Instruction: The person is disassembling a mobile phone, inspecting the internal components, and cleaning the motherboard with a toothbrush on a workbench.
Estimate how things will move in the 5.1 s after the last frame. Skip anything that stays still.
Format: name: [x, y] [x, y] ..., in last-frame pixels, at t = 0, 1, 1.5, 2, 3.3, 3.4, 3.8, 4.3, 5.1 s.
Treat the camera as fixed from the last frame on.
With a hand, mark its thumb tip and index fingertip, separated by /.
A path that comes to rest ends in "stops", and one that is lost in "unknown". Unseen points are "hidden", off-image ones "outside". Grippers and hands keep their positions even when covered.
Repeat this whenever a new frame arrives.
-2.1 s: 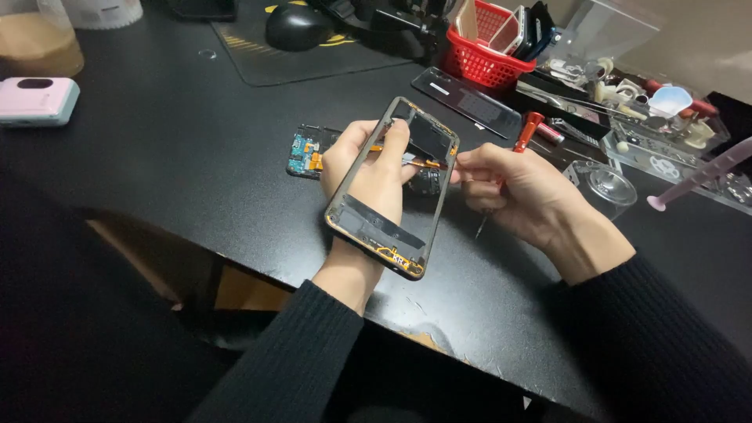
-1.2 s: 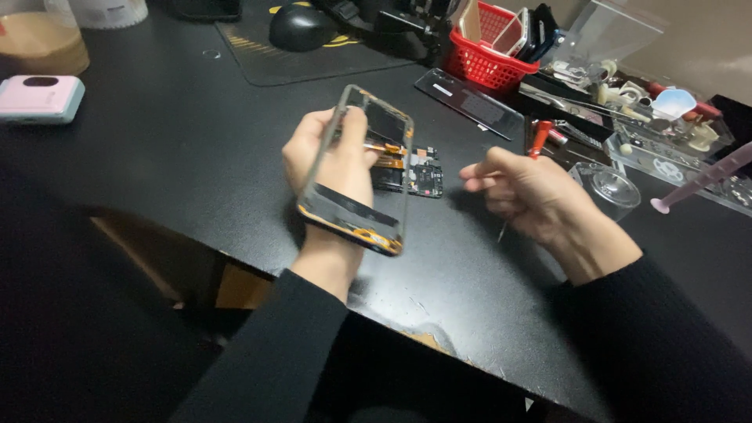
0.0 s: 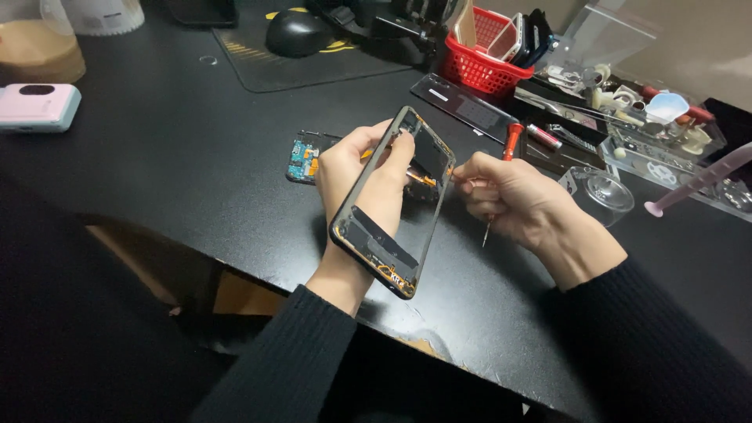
black phone mid-frame: [394, 201] [353, 181] [357, 180] [366, 177] [398, 170] [432, 182] [475, 202] [457, 206] [480, 177]
phone motherboard: [416, 159] [378, 144] [379, 145] [381, 144] hidden hidden [458, 136] [410, 127] [324, 105]
red precision screwdriver: [503, 179] [508, 175] [495, 181] [486, 181] hidden hidden hidden hidden hidden
small thin orange flex cable: [421, 179] [383, 160] [382, 162] [381, 161] hidden hidden hidden hidden [332, 122]
left hand: [404, 136]/[399, 129] [363, 125]/[357, 123] [370, 126]/[361, 124] [376, 118]/[366, 123] [386, 103]/[380, 86] [428, 107]/[427, 103] [460, 183]/[492, 146] [394, 117]/[409, 78] [314, 119]/[289, 99]
right hand: [457, 175]/[451, 176] [470, 163]/[463, 167] [470, 161]/[463, 166] [488, 164]/[477, 158] [471, 129]/[447, 110] [494, 119]/[444, 113] [501, 128]/[451, 128] [488, 138]/[466, 142] [527, 140]/[516, 136]

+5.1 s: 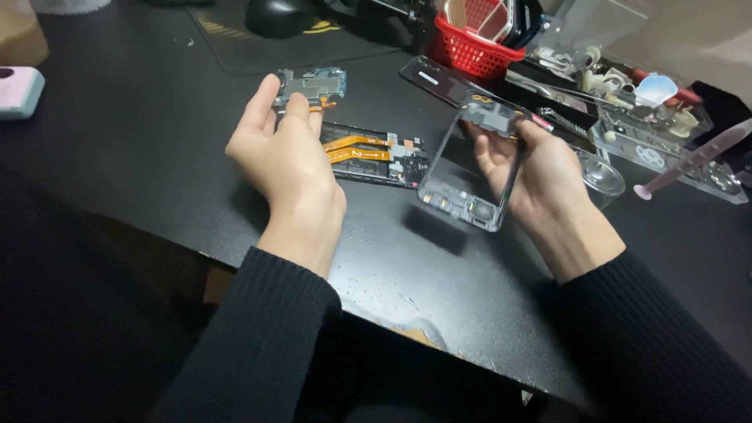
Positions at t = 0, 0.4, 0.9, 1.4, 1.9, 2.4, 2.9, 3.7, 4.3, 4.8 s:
black phone mid-frame: [475, 162] [417, 92] [378, 92] [385, 108] stops
phone motherboard: [310, 88] [268, 75] [286, 78] [359, 79] [426, 103] [435, 115] [456, 164] [462, 169] stops
small thin orange flex cable: [320, 107] [286, 101] [299, 106] [367, 114] [415, 133] [424, 142] [443, 176] [458, 186] stops
left hand: [300, 103]/[272, 82] [263, 97]/[228, 77] [279, 95]/[248, 74] [345, 92]/[311, 61] [411, 103]/[401, 72] [411, 105]/[406, 88] [428, 189]/[423, 168] [453, 197]/[454, 166] [454, 198]/[455, 171] [452, 198]/[456, 172]
right hand: [520, 124]/[509, 120] [477, 93]/[471, 66] [422, 91]/[422, 88] [475, 99]/[460, 79] [465, 120]/[450, 99] [463, 124]/[452, 112] [478, 171]/[477, 162] [471, 193]/[474, 187] [463, 185]/[464, 183] [464, 184]/[463, 179]

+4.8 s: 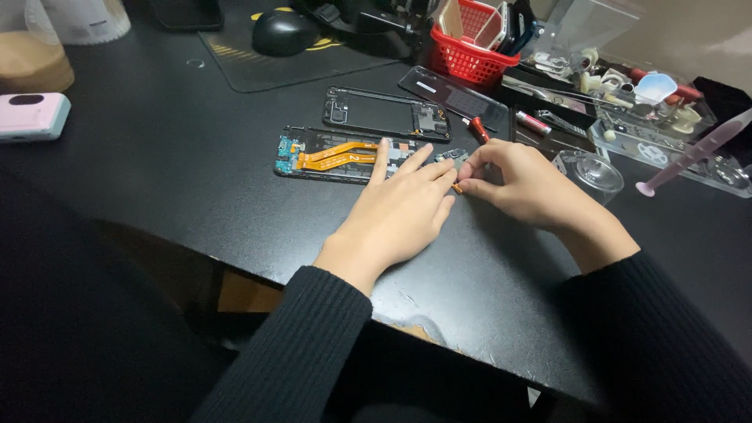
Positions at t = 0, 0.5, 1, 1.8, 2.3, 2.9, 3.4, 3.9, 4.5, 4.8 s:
small thin orange flex cable: [457, 188] [459, 189] [462, 231] [470, 321] [460, 299] [490, 107] [498, 116] hidden hidden hidden
left hand: [450, 199]/[455, 174] [451, 199]/[461, 163] [449, 200]/[455, 152] [449, 197]/[455, 177] [449, 198]/[451, 181] [449, 198]/[449, 187] [448, 199]/[452, 179] [445, 198]/[449, 176] [446, 198]/[448, 178] [443, 194]/[445, 170]
right hand: [462, 186]/[463, 181] [469, 188]/[468, 184] [518, 139]/[521, 141] [488, 310]/[472, 287] [474, 293]/[480, 298] [496, 109]/[503, 105] [499, 111]/[499, 108] [478, 173]/[479, 166] [455, 189]/[459, 169] [455, 187]/[463, 164]

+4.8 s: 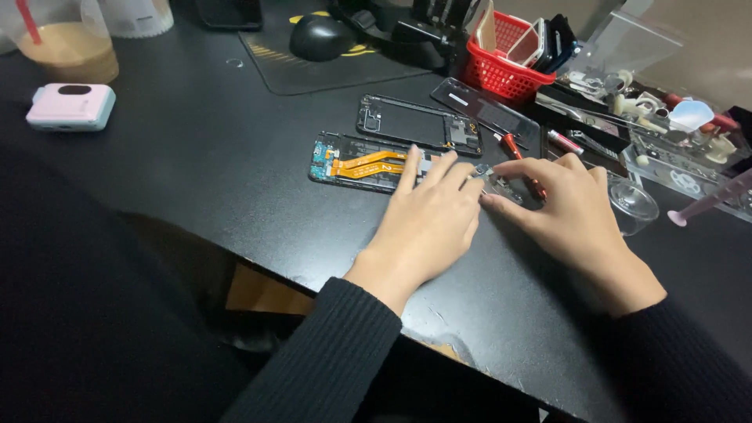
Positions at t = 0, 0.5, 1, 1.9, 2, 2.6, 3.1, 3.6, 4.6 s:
left hand: [473, 209]/[476, 184] [425, 159]/[405, 129] [423, 151]/[337, 110] [388, 136]/[293, 67] [344, 112]/[291, 70] [309, 148]/[308, 133] [313, 160]/[318, 148] [315, 157]/[322, 150] [309, 161]/[317, 148]
right hand: [485, 203]/[494, 179] [495, 191]/[504, 177] outside [751, 132]/[601, 151] [696, 117]/[543, 151] [339, 173]/[341, 165] [342, 174]/[342, 166] [342, 173]/[341, 171] [340, 151]/[344, 159]

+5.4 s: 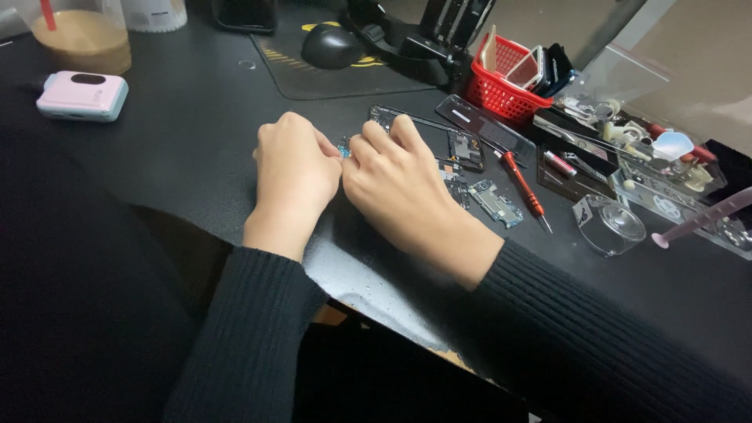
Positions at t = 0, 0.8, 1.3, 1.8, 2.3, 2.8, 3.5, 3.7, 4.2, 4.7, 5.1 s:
black phone mid-frame: [428, 139] [428, 139] [428, 139] [393, 126] [392, 77] [372, 107] stops
wide orange ribbon cable: [395, 182] [395, 182] [395, 182] [395, 182] [395, 182] [395, 182] [399, 183] [411, 177] [438, 164] [464, 151] [431, 149]
opened phone body with screen: [449, 180] [357, 163] [397, 193] [406, 198] [420, 199] [440, 194] stops
left hand: [326, 162]/[329, 154] [330, 166]/[334, 157] [339, 175]/[352, 175] [338, 175]/[352, 177] [333, 176]/[359, 178] [367, 174]/[374, 172] [375, 177]/[375, 172] [373, 178]/[375, 173] [373, 176]/[376, 172] [369, 176]/[380, 179] [366, 176]/[380, 182]
right hand: [350, 161]/[361, 170] [357, 178]/[366, 177] [365, 138]/[369, 141] [345, 138]/[371, 123] [368, 144]/[368, 113] [398, 127]/[391, 110] [385, 194]/[389, 186] [386, 191]/[388, 188] [383, 193]/[391, 187] [441, 131]/[439, 131] [408, 135]/[409, 135]

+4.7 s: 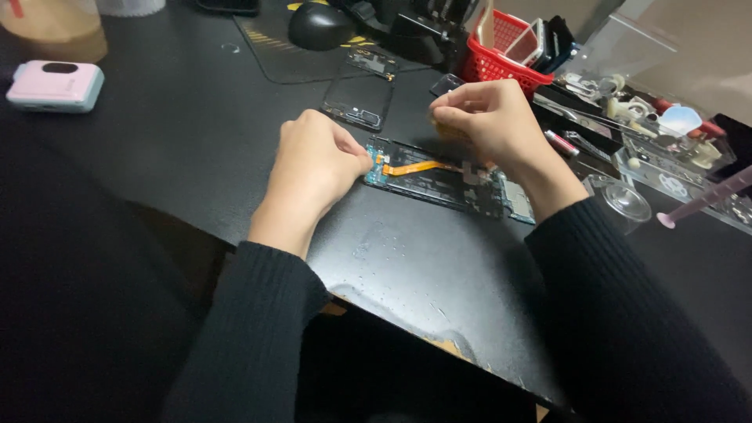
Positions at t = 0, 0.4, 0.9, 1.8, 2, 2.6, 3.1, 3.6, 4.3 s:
red precision screwdriver: hidden hidden hidden [526, 170] [526, 165] [601, 98] [617, 150] [510, 112] [453, 116]
wide orange ribbon cable: [452, 132] [419, 131] [428, 135] stops
left hand: [358, 163]/[371, 165] [355, 162]/[371, 168] [349, 164]/[371, 171] [349, 162]/[370, 169] [361, 161]/[368, 168] [382, 117]/[374, 123] [405, 157]/[435, 103] [363, 142]/[366, 129] [371, 152]/[369, 147]
right hand: [433, 112]/[431, 113] [399, 118]/[401, 118] [401, 117]/[406, 121] [519, 147]/[523, 154] [514, 168]/[524, 171] [599, 102]/[598, 107] [585, 125]/[602, 125] [509, 101]/[507, 94] [446, 107]/[484, 78]

